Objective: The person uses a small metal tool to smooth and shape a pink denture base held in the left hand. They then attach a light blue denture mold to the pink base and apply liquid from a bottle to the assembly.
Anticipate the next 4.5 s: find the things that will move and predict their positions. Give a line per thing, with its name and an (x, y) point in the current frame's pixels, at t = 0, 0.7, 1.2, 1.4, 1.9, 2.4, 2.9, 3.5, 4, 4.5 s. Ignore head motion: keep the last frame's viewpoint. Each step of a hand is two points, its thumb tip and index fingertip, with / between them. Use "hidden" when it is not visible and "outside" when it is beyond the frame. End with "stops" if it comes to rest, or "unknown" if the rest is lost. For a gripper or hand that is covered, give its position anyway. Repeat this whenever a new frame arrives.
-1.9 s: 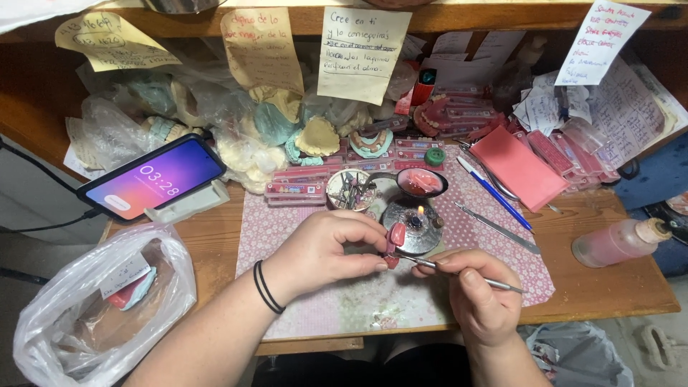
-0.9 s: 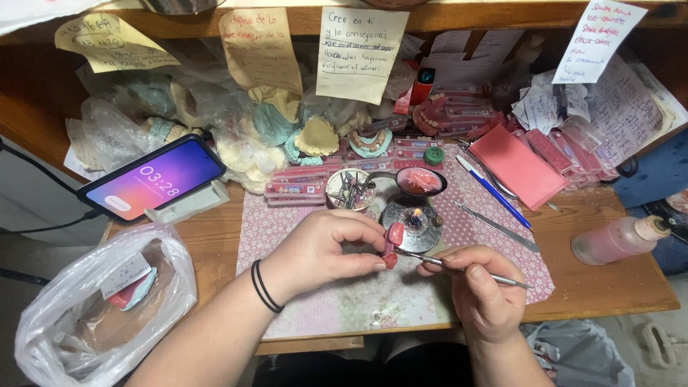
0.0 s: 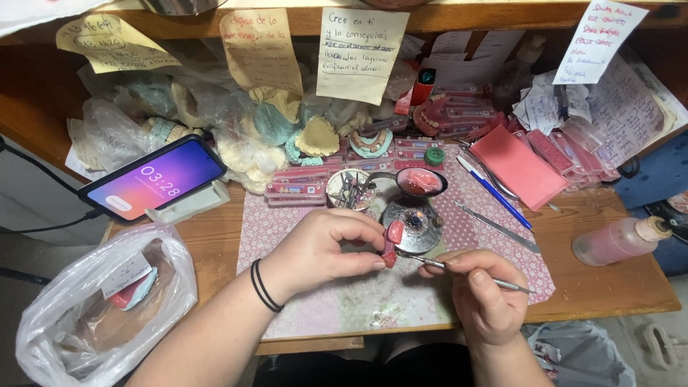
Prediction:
metal wax carving tool: (463, 272) (461, 273) (459, 277) (463, 274) (491, 265) (496, 217) (495, 242) (446, 253) (459, 258) (448, 256)
pink denture base: (391, 244) (391, 244) (392, 245) (393, 245) (389, 240) (387, 235) (388, 247) (389, 256) (396, 259) (388, 275)
left hand: (382, 265)/(385, 249) (382, 265)/(385, 249) (384, 266)/(387, 250) (383, 266)/(386, 250) (382, 264)/(383, 248) (380, 259)/(382, 244) (379, 266)/(382, 255) (379, 272)/(392, 259) (372, 263)/(386, 267) (374, 292)/(386, 286)
right hand: (471, 275)/(452, 266) (468, 275)/(448, 266) (463, 280)/(443, 270) (468, 276)/(448, 267) (483, 260)/(463, 249) (491, 213)/(480, 204) (494, 246)/(467, 229) (408, 278)/(436, 267) (418, 279)/(452, 265) (412, 281)/(440, 266)

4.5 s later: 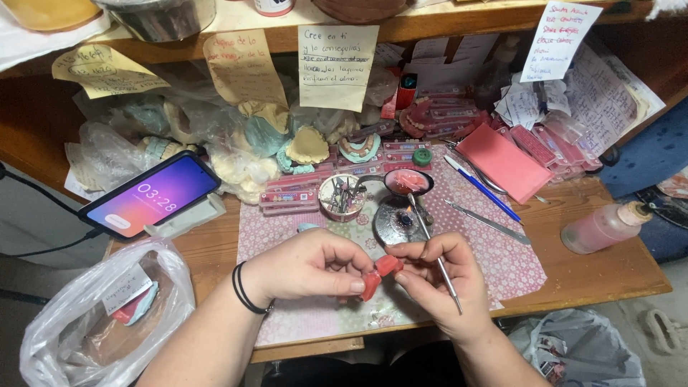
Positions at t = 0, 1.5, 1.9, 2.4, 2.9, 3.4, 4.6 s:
metal wax carving tool: (435, 252) (457, 242) (458, 244) (448, 274) (448, 273) (446, 269) (451, 278)
pink denture base: (378, 274) (365, 236) (367, 245) (368, 255) stops
left hand: (364, 290)/(377, 285) (352, 252)/(361, 238) (352, 262)/(363, 249) (358, 268)/(369, 257) stops
right hand: (403, 279)/(428, 262) (462, 238)/(443, 231) (465, 241)/(448, 232) (448, 275)/(428, 264) (448, 274)/(430, 263) (448, 269)/(429, 259) (452, 279)/(432, 266)

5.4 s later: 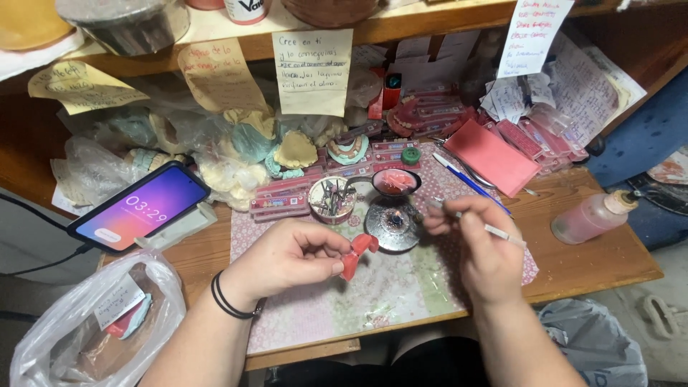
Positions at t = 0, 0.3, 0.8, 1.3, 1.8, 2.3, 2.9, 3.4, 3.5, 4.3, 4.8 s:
metal wax carving tool: (476, 221) (459, 208) (495, 216) (453, 246) stops
pink denture base: (357, 254) (356, 253) (349, 240) (269, 243) (245, 285) (257, 281) (280, 287) (282, 292) (283, 291) (287, 290) (287, 287)
light blue denture mold: hidden hidden hidden (303, 254) (303, 254) (282, 288) (288, 269) (291, 270) stops
left hand: (345, 268)/(354, 258) (343, 268)/(352, 260) (339, 259)/(348, 243) (273, 269)/(274, 242) (257, 307)/(256, 293) (270, 302)/(266, 292) (271, 295)/(271, 272) (272, 290)/(276, 285) (274, 289)/(276, 285) (281, 297)/(279, 289) (288, 291)/(284, 288)
right hand: (468, 215)/(448, 206) (457, 204)/(446, 198) (488, 236)/(473, 204) (443, 253)/(442, 241) (315, 288)/(313, 261) (274, 318)/(272, 277) (294, 285)/(288, 270) (300, 291)/(285, 278) (299, 289)/(283, 275) (304, 278)/(292, 280) (304, 277)/(293, 276)

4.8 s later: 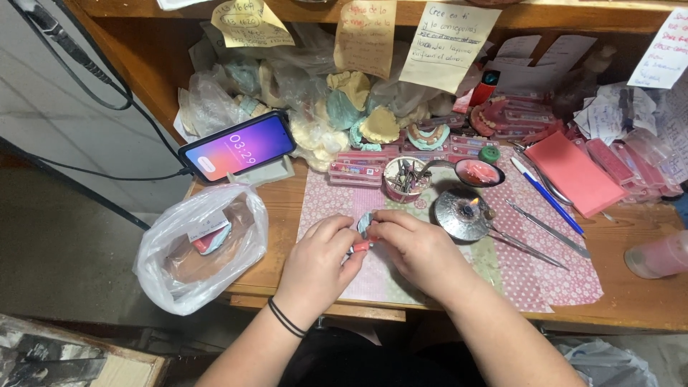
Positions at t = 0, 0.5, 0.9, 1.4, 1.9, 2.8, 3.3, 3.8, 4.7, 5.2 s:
pink denture base: (361, 245) (359, 245) (358, 244) (357, 246) (361, 248) (355, 250) (385, 259) (394, 248) (381, 232) (376, 229)
light blue denture mold: (362, 230) (362, 230) (361, 230) (360, 245) (359, 250) (357, 244) (382, 249) (384, 240) (374, 224) (370, 222)
plastic bottle of pink liquid: (658, 257) (658, 257) (658, 257) (658, 257) (658, 257) (658, 257) (658, 257) (658, 257) (430, 254) (430, 248)
left hand: (358, 249)/(357, 246) (360, 252)/(358, 244) (362, 251)/(356, 242) (356, 272)/(357, 246) (361, 258)/(357, 248) (354, 266)/(337, 205) (391, 274)/(376, 227) (406, 274)/(387, 215) (372, 249)/(355, 206) (375, 246)/(350, 203)
right hand: (380, 239)/(370, 235) (379, 240)/(367, 235) (384, 243)/(368, 235) (375, 249)/(368, 237) (369, 248)/(367, 243) (376, 257)/(372, 216) (434, 254)/(444, 215) (645, 257)/outside (415, 275)/(450, 233) (413, 263)/(452, 228)

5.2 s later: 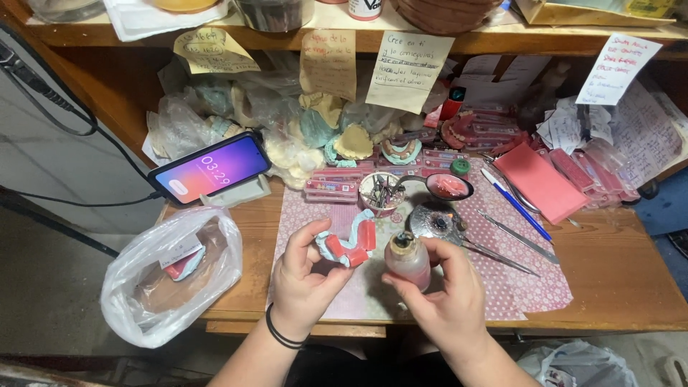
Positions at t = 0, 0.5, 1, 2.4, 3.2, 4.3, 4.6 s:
pink denture base: (350, 248) (346, 246) (340, 243) (339, 243) (341, 243) (335, 249) (335, 250)
light blue denture mold: (346, 240) (341, 238) (334, 234) (333, 234) (335, 235) (331, 240) (330, 240)
plastic bottle of pink liquid: (406, 263) (405, 270) (394, 275) (388, 283) (367, 287) (367, 289) (376, 292)
left hand: (350, 265)/(324, 223) (352, 264)/(321, 220) (352, 262)/(315, 218) (352, 259)/(314, 223) (343, 260)/(307, 231) (340, 262)/(300, 246) (344, 265)/(300, 246)
right hand: (388, 281)/(424, 244) (386, 289)/(422, 253) (374, 295)/(410, 255) (370, 307)/(398, 267) (348, 309)/(382, 267) (345, 319)/(378, 271) (354, 320)/(385, 274)

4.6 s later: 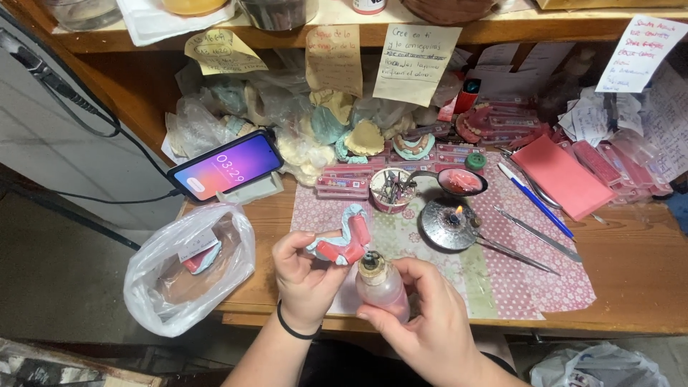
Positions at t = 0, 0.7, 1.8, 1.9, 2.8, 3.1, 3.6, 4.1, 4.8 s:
pink denture base: (344, 245) (350, 234) (262, 266) (231, 283) (143, 323) (252, 257) (288, 265) (313, 272) (314, 271)
light blue denture mold: (339, 235) (345, 229) (264, 260) (233, 275) (136, 315) (241, 260) (282, 259) (311, 259) (312, 257)
plastic bottle of pink liquid: (382, 287) (375, 280) (452, 247) (502, 228) (643, 286) stops
left hand: (353, 261)/(309, 241) (357, 253)/(319, 228) (264, 285)/(242, 230) (233, 304)/(205, 244) (143, 352)/(81, 288) (264, 280)/(235, 225) (318, 263)/(329, 248) (292, 277)/(307, 268) (291, 276)/(308, 269)
right hand: (362, 315)/(394, 270) (357, 302)/(389, 262) (427, 262)/(465, 228) (474, 241)/(520, 216) (266, 339)/(303, 244) (283, 355)/(281, 348) (357, 245)/(346, 238) (353, 266)/(324, 259) (353, 266)/(328, 266)

